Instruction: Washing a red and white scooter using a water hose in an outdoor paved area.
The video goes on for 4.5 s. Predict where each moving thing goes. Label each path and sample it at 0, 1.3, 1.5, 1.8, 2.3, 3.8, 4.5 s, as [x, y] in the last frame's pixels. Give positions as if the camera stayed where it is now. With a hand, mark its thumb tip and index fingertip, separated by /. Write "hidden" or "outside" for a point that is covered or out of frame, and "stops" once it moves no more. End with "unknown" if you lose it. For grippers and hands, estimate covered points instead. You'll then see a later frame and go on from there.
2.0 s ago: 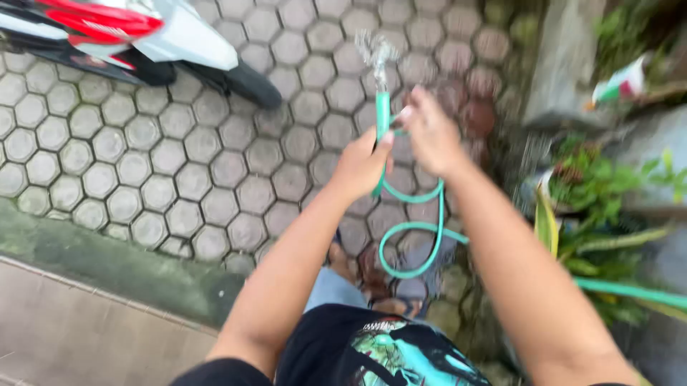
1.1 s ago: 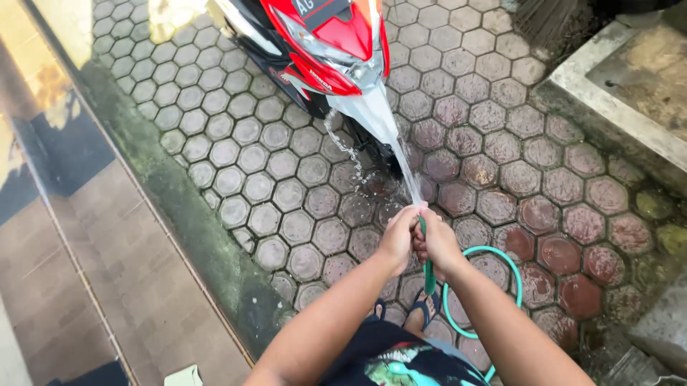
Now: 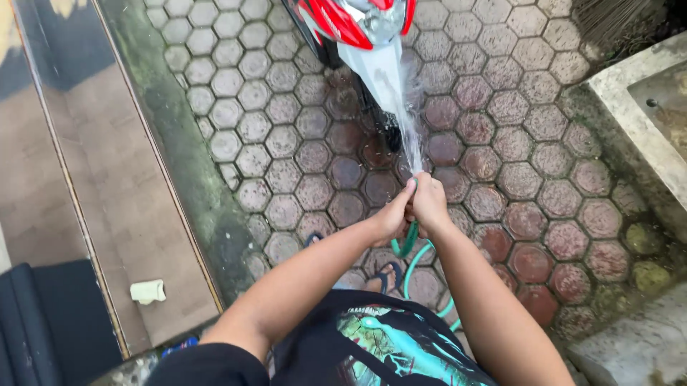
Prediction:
green garden hose: [409, 242] [335, 150] [337, 101] [337, 135] [270, 156] [266, 119] [268, 140]
left hand: [410, 181]/[428, 207] [378, 87]/[374, 100] [359, 132]/[357, 139] [316, 148]/[311, 151] [220, 133]/[222, 129] [264, 138]/[274, 136] [232, 122]/[231, 120]
right hand: [421, 173]/[413, 190] outside/[380, 4] outside [374, 18]/[363, 41] [333, 96]/[325, 111] [296, 59]/[284, 75] [343, 98]/[324, 106]

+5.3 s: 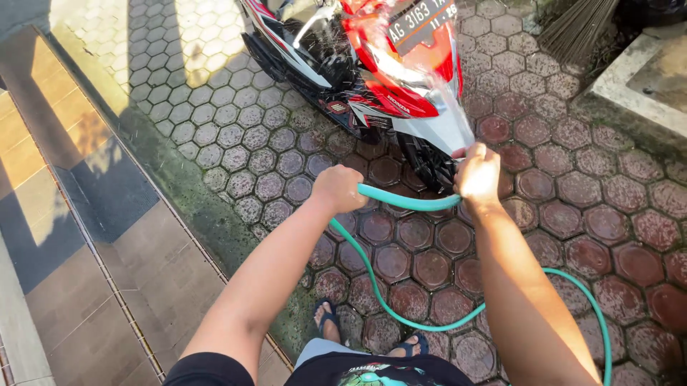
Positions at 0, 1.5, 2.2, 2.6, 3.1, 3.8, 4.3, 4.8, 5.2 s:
green garden hose: [408, 203] [250, 142] [244, 112] [214, 111] [214, 108] [218, 131] [210, 137] [197, 134] [192, 123]
left hand: [363, 195]/[357, 191] [213, 134]/[211, 134] [207, 104]/[207, 105] [180, 99]/[181, 99] [191, 97]/[194, 96] [198, 124]/[198, 123] [190, 127]/[191, 123] [183, 126]/[180, 125] [184, 117]/[178, 124]
right hand: [474, 146]/[453, 159] [292, 103]/[283, 110] [288, 82]/[283, 90] [254, 91]/[248, 96] [252, 86]/[245, 93] [257, 100]/[251, 108] [251, 103]/[245, 110] [235, 99]/[229, 106] [222, 75]/[218, 85]

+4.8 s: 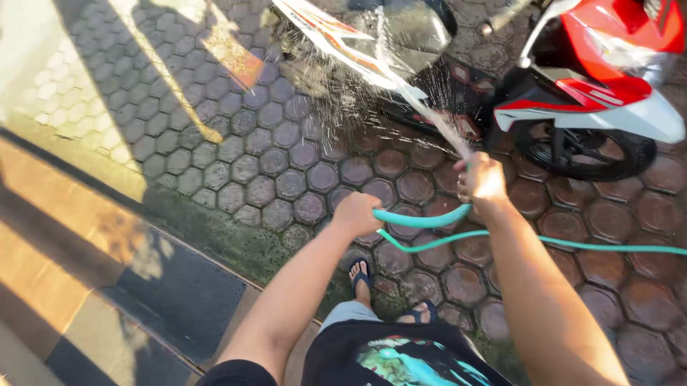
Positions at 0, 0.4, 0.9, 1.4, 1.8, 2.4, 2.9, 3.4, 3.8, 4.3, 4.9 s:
green garden hose: [419, 222] [415, 210] [388, 197] [330, 154] [295, 130] [315, 195] [283, 176] [287, 119] [282, 96] [254, 73] [229, 55]
left hand: [386, 216]/[376, 214] [395, 205]/[375, 215] [364, 195]/[351, 207] [305, 152]/[298, 162] [259, 117]/[254, 122] [315, 117]/[324, 120] [295, 137]/[305, 153] [278, 122]/[277, 127] [268, 87]/[262, 94] [241, 64]/[246, 81] [212, 44]/[225, 62]
right hand: [470, 160]/[458, 171] [461, 135]/[448, 149] [433, 121]/[422, 135] [376, 94]/[367, 102] [347, 90]/[337, 98] [338, 128]/[329, 143] [311, 104]/[300, 112] [307, 79]/[299, 88] [309, 65]/[301, 74] [280, 45]/[272, 51] [252, 30]/[243, 35]

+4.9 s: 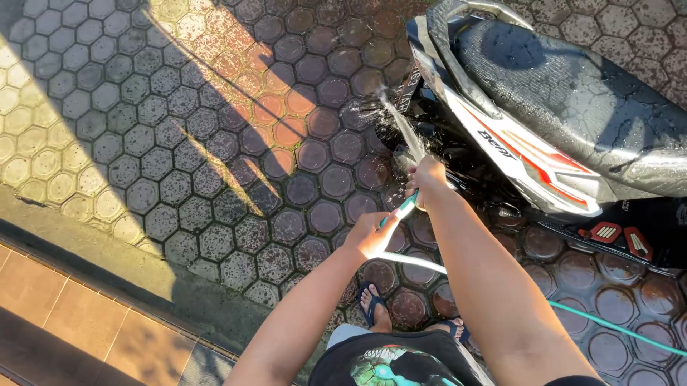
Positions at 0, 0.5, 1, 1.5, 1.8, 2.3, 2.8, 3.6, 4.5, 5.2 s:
green garden hose: [401, 211] [415, 214] [496, 282] [510, 300] [545, 330] [529, 357] [478, 382] outside outside outside
left hand: [399, 215]/[395, 222] [410, 213]/[409, 221] [494, 282]/[470, 286] [519, 312]/[484, 310] [565, 354]/[518, 344] [551, 384]/[514, 381] outside outside [550, 332]/[548, 336] outside
right hand: [425, 163]/[410, 169] [446, 167]/[431, 171] [533, 247]/[514, 250] [553, 267]/[532, 269] [576, 281]/[554, 285] [552, 301]/[531, 308] [520, 343]/[498, 339] [493, 355]/[471, 350] [552, 380]/outside [548, 346]/[544, 361]

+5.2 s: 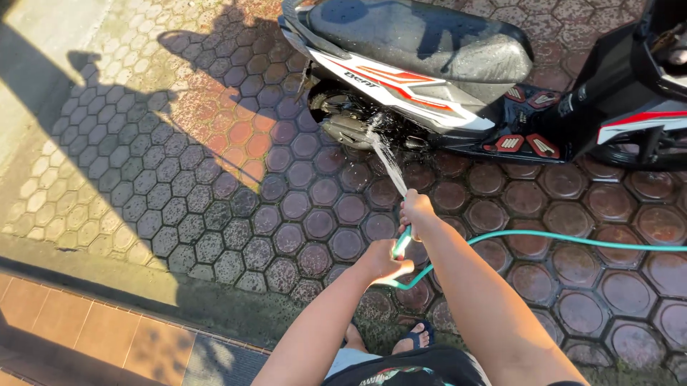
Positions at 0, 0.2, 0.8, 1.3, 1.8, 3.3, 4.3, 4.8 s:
green garden hose: [400, 247] [404, 247] [481, 245] [549, 295] [568, 262] outside outside outside
left hand: [410, 266]/[397, 263] [409, 263]/[396, 260] [465, 270]/[451, 262] [584, 183]/[593, 202] outside/[643, 127] outside outside outside
right hand: [406, 194]/[403, 205] [416, 198]/[413, 209] [554, 207]/[539, 212] [686, 217]/[663, 227] [669, 180]/[644, 192] outside outside outside

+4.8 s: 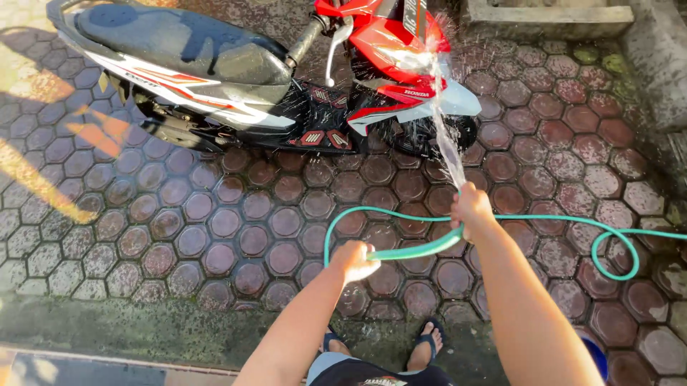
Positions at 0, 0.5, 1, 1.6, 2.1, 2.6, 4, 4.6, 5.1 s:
green garden hose: [414, 252] [466, 264] [484, 273] [503, 237] [531, 221] [533, 222] [485, 177] [440, 184] [430, 189]
left hand: [377, 262]/[372, 258] [430, 274]/[419, 270] [440, 273]/[441, 271] [476, 237]/[466, 236] [514, 225]/[503, 227] [514, 227]/[504, 231] [452, 175]/[446, 188] [422, 184]/[416, 196] [416, 196]/[411, 198]
right hand: [464, 185]/[457, 198] [503, 199]/[496, 216] [513, 207]/[508, 225] [514, 189]/[512, 205] [530, 171]/[532, 189] [532, 175]/[531, 190] [505, 128]/[506, 140] [451, 143]/[449, 155] [443, 151]/[440, 159]

